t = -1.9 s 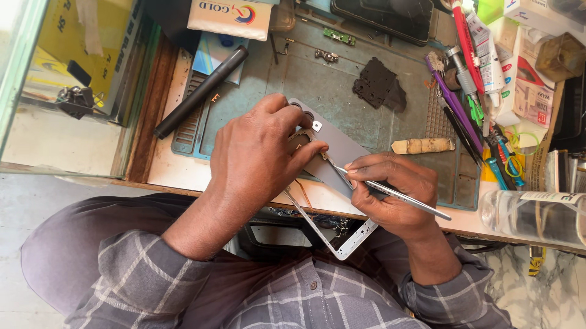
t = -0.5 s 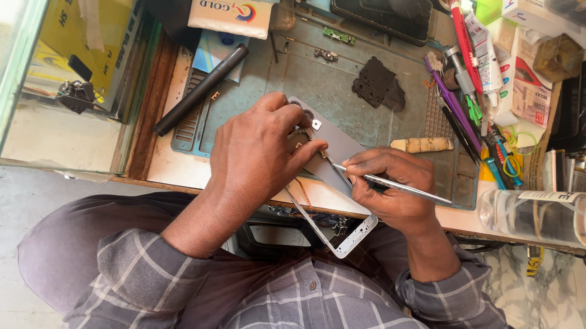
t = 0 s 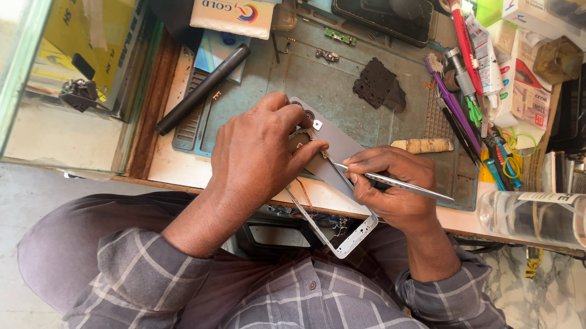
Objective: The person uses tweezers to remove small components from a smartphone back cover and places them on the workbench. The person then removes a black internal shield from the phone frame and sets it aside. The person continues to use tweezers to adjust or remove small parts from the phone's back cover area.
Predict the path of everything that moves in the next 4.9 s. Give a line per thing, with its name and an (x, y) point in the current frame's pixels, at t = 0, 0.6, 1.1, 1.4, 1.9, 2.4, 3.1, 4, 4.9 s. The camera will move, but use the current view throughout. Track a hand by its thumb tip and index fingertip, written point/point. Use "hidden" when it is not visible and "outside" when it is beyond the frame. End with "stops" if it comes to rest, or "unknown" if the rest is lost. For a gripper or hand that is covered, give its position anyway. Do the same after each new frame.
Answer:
metal tweezers: (394, 182) (395, 183) (394, 184) (395, 185) (393, 182) (393, 184) (401, 182) (417, 194) (419, 181)
silver phone frame with orange flex cable: (322, 192) (322, 192) (322, 192) (322, 192) (321, 193) (321, 193) (321, 192) (331, 190) (322, 175)
left hand: (322, 147)/(302, 127) (322, 147)/(301, 126) (322, 147)/(302, 127) (322, 147)/(301, 127) (322, 147)/(302, 127) (321, 147)/(301, 128) (321, 145)/(301, 126) (366, 179)/(339, 173) (299, 208)/(323, 126)
right hand: (354, 173)/(356, 168) (353, 173)/(356, 168) (353, 174)/(356, 170) (351, 175)/(356, 170) (352, 173)/(355, 168) (351, 174)/(355, 171) (362, 166)/(368, 162) (390, 197)/(402, 181) (398, 177)/(406, 158)

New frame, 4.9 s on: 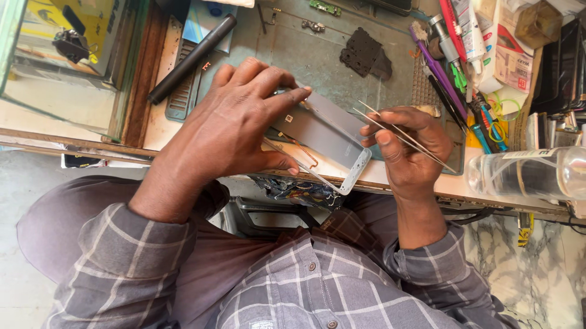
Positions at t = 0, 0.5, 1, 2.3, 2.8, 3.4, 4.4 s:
metal tweezers: (405, 139) (438, 131) (404, 158) (380, 170) (381, 171) (381, 170) (391, 165)
silver phone frame with orange flex cable: (309, 139) (322, 112) (298, 112) (311, 109) (311, 109) (310, 110) (311, 104)
gray phone back cover: (319, 130) (310, 120) stops
left hand: (289, 174)/(307, 89) (294, 151)/(289, 56) (300, 152)/(298, 62) (307, 146)/(297, 70) (308, 147)/(298, 70) (306, 146)/(297, 70) (311, 150)/(307, 67)
right hand: (385, 137)/(391, 118) (436, 122)/(430, 102) (374, 149)/(365, 129) (351, 168)/(349, 155) (351, 168)/(350, 157) (350, 168)/(350, 156) (360, 162)/(362, 152)

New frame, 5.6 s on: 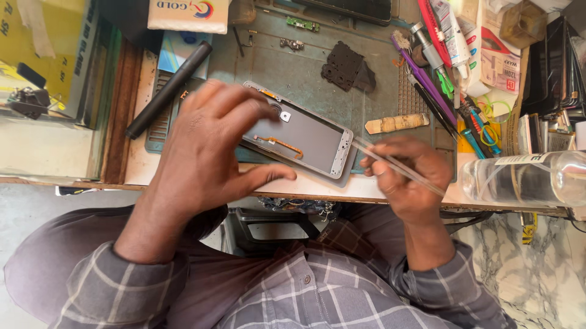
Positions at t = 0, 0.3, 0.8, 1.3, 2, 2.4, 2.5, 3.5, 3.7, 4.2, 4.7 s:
metal tweezers: (399, 167) (403, 190) (403, 190) (402, 190) (398, 191) (396, 192) (395, 192) (398, 192) (409, 180) (400, 188) (398, 189)
left hand: (294, 178)/(270, 119) (299, 179)/(275, 78) (298, 160)/(274, 86) (298, 160)/(274, 88) (297, 158)/(272, 87) (298, 157)/(273, 87) (297, 158)/(272, 87) (299, 156)/(276, 82) (331, 178)/(310, 92) (331, 172)/(307, 102) (331, 173)/(308, 103)
right hand: (377, 165)/(382, 150) (364, 180)/(366, 176) (363, 178)/(366, 176) (362, 180)/(366, 176) (359, 181)/(363, 177) (359, 185)/(364, 178) (358, 186)/(363, 177) (364, 181)/(369, 174) (374, 171)/(376, 156) (363, 183)/(364, 170) (360, 181)/(362, 171)

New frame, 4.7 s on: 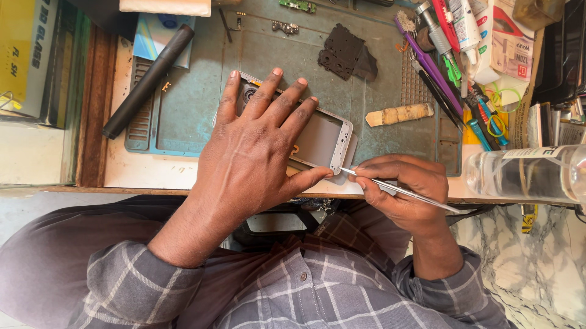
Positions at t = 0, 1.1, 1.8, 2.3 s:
metal tweezers: (399, 189) (409, 208) (431, 189) (409, 162)
left hand: (331, 173)/(307, 99) (335, 177)/(319, 99) (335, 220)/(317, 207) (328, 182)/(309, 105)
right hand: (360, 180)/(363, 170) (366, 187)/(373, 180) (397, 186)/(395, 174) (371, 148)/(373, 141)

